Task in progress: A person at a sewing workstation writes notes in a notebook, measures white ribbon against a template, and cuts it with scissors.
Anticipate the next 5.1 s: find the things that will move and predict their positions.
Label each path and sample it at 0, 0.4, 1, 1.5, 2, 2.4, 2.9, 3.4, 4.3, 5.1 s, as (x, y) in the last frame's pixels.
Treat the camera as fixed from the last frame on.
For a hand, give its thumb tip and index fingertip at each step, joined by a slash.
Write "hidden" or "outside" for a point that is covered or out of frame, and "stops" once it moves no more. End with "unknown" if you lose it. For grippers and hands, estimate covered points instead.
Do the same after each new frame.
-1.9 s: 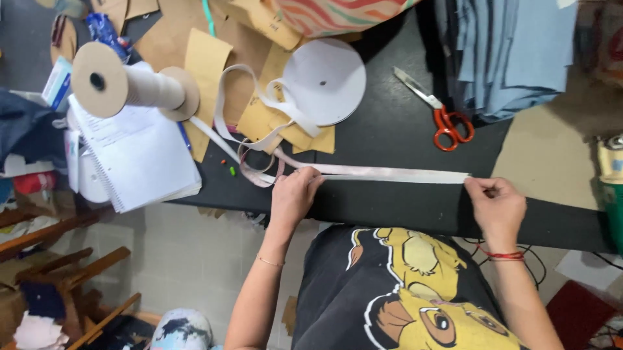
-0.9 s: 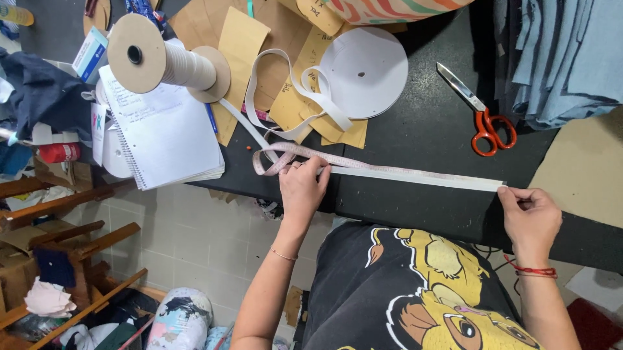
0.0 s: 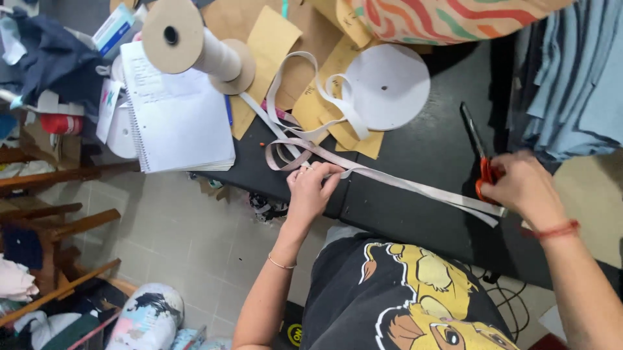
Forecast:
orange-handled scissors: (483, 160) (395, 207) (359, 210) (345, 192) (345, 189) (347, 186) (385, 185) (399, 189) stops
cardboard spool of white ribbon: (202, 51) (202, 51) (202, 51) (202, 51) (202, 51) (202, 51) (202, 51) (202, 51) (211, 102) (270, 132)
white ribbon strip: (419, 191) (408, 182) (383, 176) (381, 177) (381, 176) (390, 166) stops
white ribbon strip: hidden hidden hidden hidden hidden hidden (216, 131) (172, 147) outside (305, 184)
left hand: (337, 175)/(341, 173) (334, 164)/(338, 160) (322, 165)/(306, 168) (322, 173)/(303, 173) (318, 176)/(314, 161) (318, 166)/(319, 165) (182, 140)/(186, 151) (137, 177)/(143, 181) outside (377, 218)/(374, 218)
right hand: (484, 189)/(491, 182) (393, 243)/(391, 227) (366, 230)/(351, 229) (336, 230)/(340, 201) (337, 220)/(336, 193) (339, 223)/(343, 195) (401, 213)/(393, 193) (268, 145)/(260, 116) (179, 139)/(123, 72) (386, 224)/(386, 218)

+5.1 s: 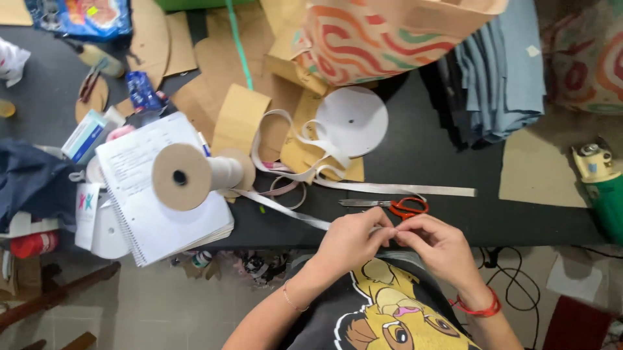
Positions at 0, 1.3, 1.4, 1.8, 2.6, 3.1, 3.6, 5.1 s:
cardboard spool of white ribbon: (204, 175) (204, 175) (204, 175) (204, 175) (204, 175) (241, 196) (275, 220) (245, 201)
white ribbon strip: (316, 223) (413, 187) (414, 188) (417, 187) (399, 199) (383, 207) (261, 267) (432, 187)
left hand: (391, 230)/(388, 232) (345, 178)/(339, 183) (347, 179)/(341, 184) (352, 174)/(352, 175) (332, 218)/(323, 222) (308, 243)/(313, 238) (249, 299)/(250, 302) (360, 189)/(357, 193)
right hand: (398, 235)/(396, 229) (477, 193)/(481, 193) (477, 192)/(481, 193) (481, 187)/(481, 189) (482, 179)/(483, 172) (237, 216)/(233, 177) (255, 199)/(235, 187) (500, 190)/(497, 185)

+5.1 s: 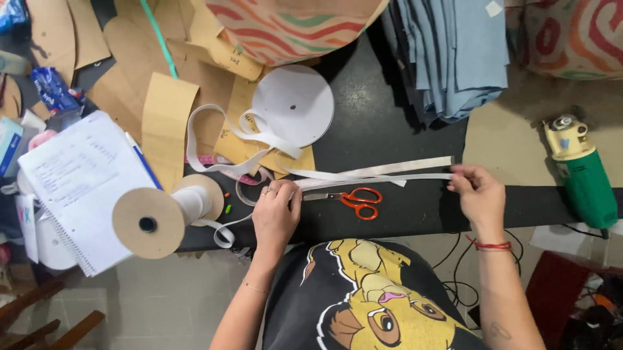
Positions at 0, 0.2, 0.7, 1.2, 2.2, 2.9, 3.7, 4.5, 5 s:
orange-handled scissors: (341, 196) (341, 196) (341, 196) (341, 196) (345, 196) (344, 222) (368, 199) (376, 205) (376, 205)
white ribbon strip: (378, 179) (379, 174) (379, 173) (378, 173) (383, 170) (381, 166) (390, 165) (366, 166) (366, 166)
stack of blue and gray fabric pieces: (450, 56) (450, 56) (450, 56) (450, 56) (450, 56) (450, 56) (450, 56) (450, 56) outside
left hand: (296, 188)/(293, 193) (303, 188)/(296, 191) (290, 190)/(283, 191) (285, 192)/(281, 196) (298, 194)/(295, 194) (298, 194)/(301, 195) (334, 180)/(337, 168) (516, 84)/outside (511, 109)/(503, 66)
right hand: (455, 175)/(452, 169) (453, 160)/(468, 159) (451, 157)/(465, 159) (453, 157)/(466, 155) (356, 216)/(350, 201) (348, 247)/(337, 240) (388, 214)/(379, 199) (397, 154)/(398, 146) (451, 21)/outside

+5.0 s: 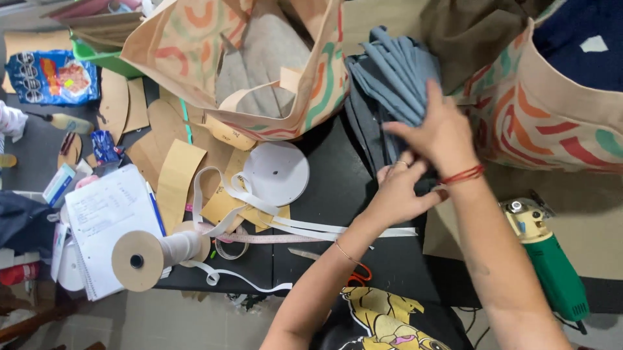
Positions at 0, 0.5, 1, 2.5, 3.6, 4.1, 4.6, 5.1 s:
white ribbon strip: (336, 230) (336, 230) (336, 230) (340, 237) (311, 195) hidden hidden hidden
light blue fabric piece: hidden hidden (410, 145) (302, 200) (297, 198) (302, 197) (318, 197) (435, 250)
stack of blue and gray fabric pieces: (397, 97) (401, 93) (416, 88) (407, 119) stops
left hand: (444, 197)/(438, 160) (428, 161)/(424, 135) (411, 126)/(401, 129) (261, 200)/(252, 194) (344, 235)/(349, 233) (276, 196)/(265, 188) (305, 224)/(311, 187) (352, 168)/(351, 145)
right hand: (385, 125)/(431, 82) (397, 119)/(439, 85) (441, 113)/(456, 85) (359, 245)/(363, 242) (320, 183)/(319, 162) (324, 199)/(343, 197) (323, 195)/(331, 182) (449, 245)/(473, 220)

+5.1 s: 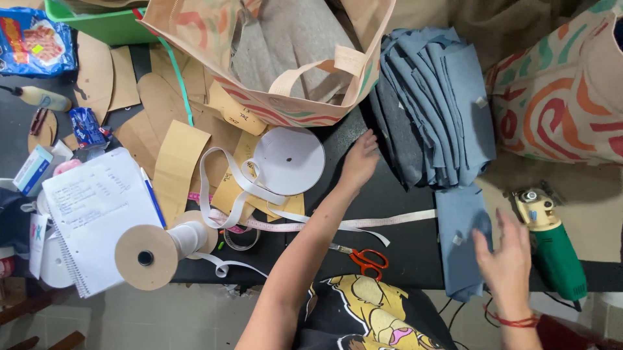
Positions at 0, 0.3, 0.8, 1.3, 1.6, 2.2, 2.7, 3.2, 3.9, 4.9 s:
white ribbon strip: (336, 226) (336, 226) (336, 226) (336, 226) (336, 226) (336, 226) (336, 226) (336, 226) (336, 226) (439, 292)
dark gray fabric piece: hidden hidden hidden hidden hidden hidden hidden (399, 120) (419, 116) (347, 166)
stack of blue and gray fabric pieces: (435, 105) (434, 89) (434, 86) (435, 92) (432, 93) (432, 96) (433, 93) (434, 93) (444, 95) (435, 111)
left hand: (373, 155)/(370, 131) (405, 159)/(412, 121) (385, 139)/(378, 122) (396, 108)/(391, 101) (396, 123)/(378, 113) (406, 142)/(406, 125) (418, 157)/(399, 125) (406, 158)/(399, 131) (422, 136)/(411, 133) (354, 194)/(345, 191)
right hand: (477, 233)/(500, 209) (403, 128)/(463, 81) (430, 101)/(464, 57) (431, 101)/(459, 62) (431, 104)/(453, 67) (419, 113)/(454, 68) (429, 99)/(455, 66) (431, 103)/(455, 65) (444, 118)/(445, 85) (450, 282)/(462, 291)

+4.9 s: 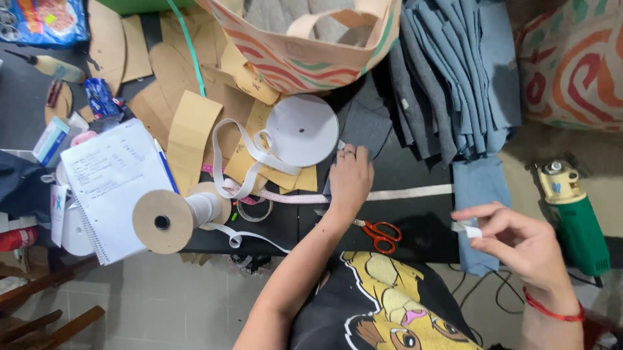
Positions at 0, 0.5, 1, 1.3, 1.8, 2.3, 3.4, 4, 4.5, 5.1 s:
white ribbon strip: (467, 230) (394, 157) (345, 141) (366, 142) hidden hidden hidden hidden hidden hidden
pink measuring tape: (311, 199) (311, 199) (311, 199) (311, 199) (311, 199) (311, 199) (298, 190) (312, 193) stops
dark gray fabric piece: (363, 131) (354, 151) (344, 147) (359, 140) (365, 141) (466, 200) (519, 218) stops
left hand: (369, 162)/(361, 158) (320, 151)/(321, 149) (315, 145)/(305, 129) (344, 154)/(347, 138) (353, 161)/(344, 136) (397, 191)/(392, 164) (292, 224)/(265, 192) (286, 255)/(276, 250) (298, 234)/(292, 231) (303, 205)/(296, 207)
right hand: (471, 240)/(483, 249) (416, 195)/(411, 186) (355, 114)/(360, 106) (373, 163)/(364, 152) (379, 162)/(380, 160) (478, 196)/(490, 171) (345, 225)/(354, 193) (295, 251)/(294, 250) (402, 217)/(400, 212) (426, 189)/(434, 190)

